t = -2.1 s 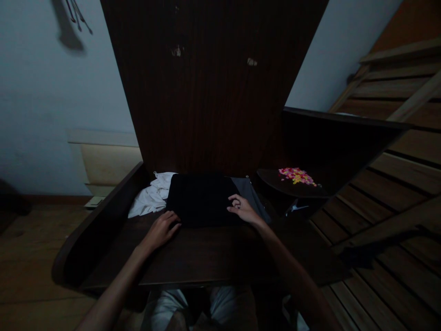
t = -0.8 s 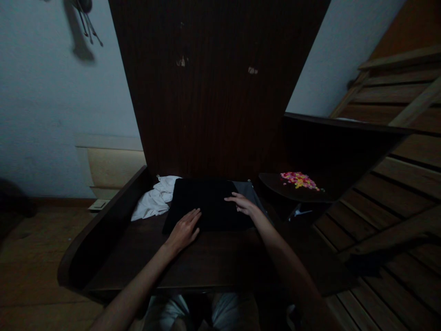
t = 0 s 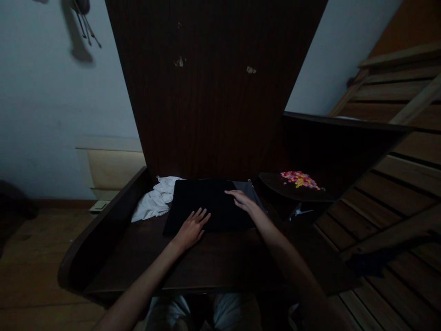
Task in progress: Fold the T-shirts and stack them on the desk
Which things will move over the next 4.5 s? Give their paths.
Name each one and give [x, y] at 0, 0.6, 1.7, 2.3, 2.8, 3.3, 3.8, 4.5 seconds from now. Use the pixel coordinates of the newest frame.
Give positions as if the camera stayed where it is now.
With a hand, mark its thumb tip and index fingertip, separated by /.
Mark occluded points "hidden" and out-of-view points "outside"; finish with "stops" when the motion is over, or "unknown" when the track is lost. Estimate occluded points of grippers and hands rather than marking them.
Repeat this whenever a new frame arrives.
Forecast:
left hand: [200, 229]/[211, 215] [207, 230]/[214, 213] [213, 229]/[208, 203] [211, 214]/[207, 195] [190, 190]/[188, 180] [211, 206]/[213, 192] [227, 218]/[227, 201] [234, 226]/[235, 208]
right hand: [223, 193]/[225, 193] [220, 182]/[225, 185] [228, 201]/[231, 183] [229, 218]/[226, 198] [232, 228]/[228, 210] [229, 218]/[227, 203] [225, 185]/[227, 183] [225, 178]/[229, 180]

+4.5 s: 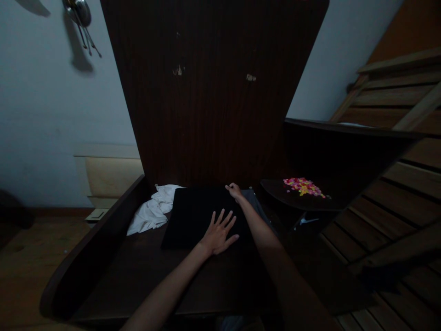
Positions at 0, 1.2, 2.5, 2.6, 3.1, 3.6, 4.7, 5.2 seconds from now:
folded black T-shirt: [205, 216] [208, 215] [213, 215] [213, 215] [212, 215] [213, 215] [225, 198] [227, 212]
left hand: [237, 239]/[237, 218] [184, 243]/[191, 229] [170, 245]/[177, 221] [169, 245]/[177, 221] [169, 238]/[172, 219] [187, 213]/[186, 216] [200, 202]/[197, 190] [203, 221]/[198, 204]
right hand: [226, 186]/[230, 188] [227, 213]/[223, 193] [239, 218]/[235, 196] [239, 218]/[235, 196] [240, 220]/[242, 203] [235, 207]/[238, 209] [254, 198]/[250, 189] [254, 217]/[248, 201]

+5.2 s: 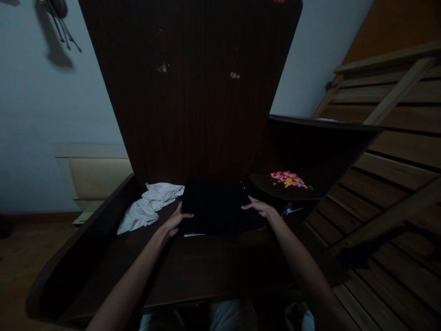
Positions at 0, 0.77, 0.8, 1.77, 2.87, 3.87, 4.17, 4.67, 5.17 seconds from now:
left hand: [194, 215]/[189, 200] [194, 196]/[192, 198] [194, 194]/[192, 196] [195, 184]/[190, 183] [196, 194]/[189, 192] [219, 202]/[218, 194] [220, 204]/[219, 195] [217, 199]/[208, 186] [214, 199]/[208, 188]
right hand: [243, 209]/[238, 195] [242, 204]/[240, 199] [242, 204]/[240, 199] [237, 191]/[243, 182] [248, 211]/[251, 198] [223, 194]/[223, 186] [228, 194]/[229, 187] stops

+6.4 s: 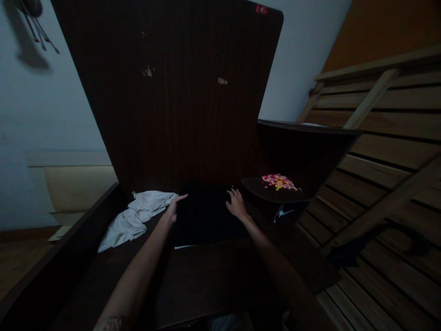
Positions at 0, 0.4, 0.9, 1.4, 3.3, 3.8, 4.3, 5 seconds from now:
left hand: [189, 195]/[192, 200] [199, 193]/[202, 194] [186, 208]/[185, 200] [189, 205]/[198, 194] [188, 200]/[184, 206] [189, 211]/[186, 200] [188, 208]/[182, 193] [189, 218]/[186, 202]
right hand: [226, 203]/[226, 192] [206, 203]/[208, 194] [209, 207]/[211, 200] [219, 204]/[220, 185] [228, 192]/[233, 194] [232, 206]/[229, 198] [234, 202]/[233, 199] unknown

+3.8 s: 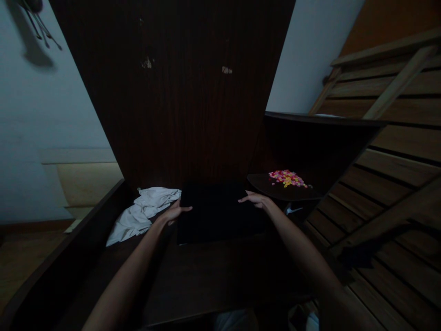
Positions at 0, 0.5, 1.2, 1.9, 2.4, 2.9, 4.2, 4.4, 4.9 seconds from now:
left hand: [193, 208]/[191, 196] [192, 205]/[186, 190] [193, 215]/[191, 199] [193, 215]/[191, 200] [193, 215]/[191, 200] [194, 216]/[190, 200] [190, 218]/[186, 201] [185, 219]/[181, 202] [186, 219]/[183, 202]

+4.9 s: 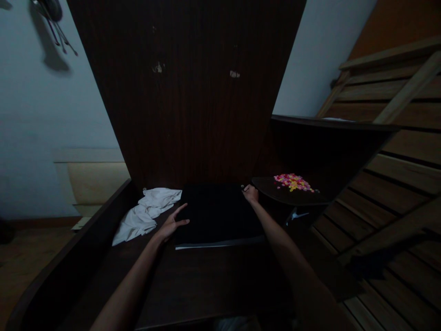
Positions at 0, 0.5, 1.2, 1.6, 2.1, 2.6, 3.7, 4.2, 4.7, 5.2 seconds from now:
folded black T-shirt: [216, 213] [216, 213] [215, 208] [213, 220] [189, 227] [205, 209] [217, 213] stops
left hand: [190, 220]/[187, 203] [189, 214]/[189, 201] [185, 206]/[187, 194] [187, 220]/[187, 204] [157, 229]/[158, 211] [174, 209]/[172, 191] [186, 215]/[182, 204] [192, 213]/[186, 200] [198, 206]/[197, 192] [209, 201]/[207, 191]
right hand: [242, 192]/[242, 193] [235, 196]/[241, 198] [242, 196]/[243, 195] [237, 206]/[237, 202] [218, 211]/[214, 198] [238, 196]/[234, 186] [243, 206]/[247, 208] [246, 204]/[252, 208] [240, 200]/[244, 197] [231, 196]/[235, 188]

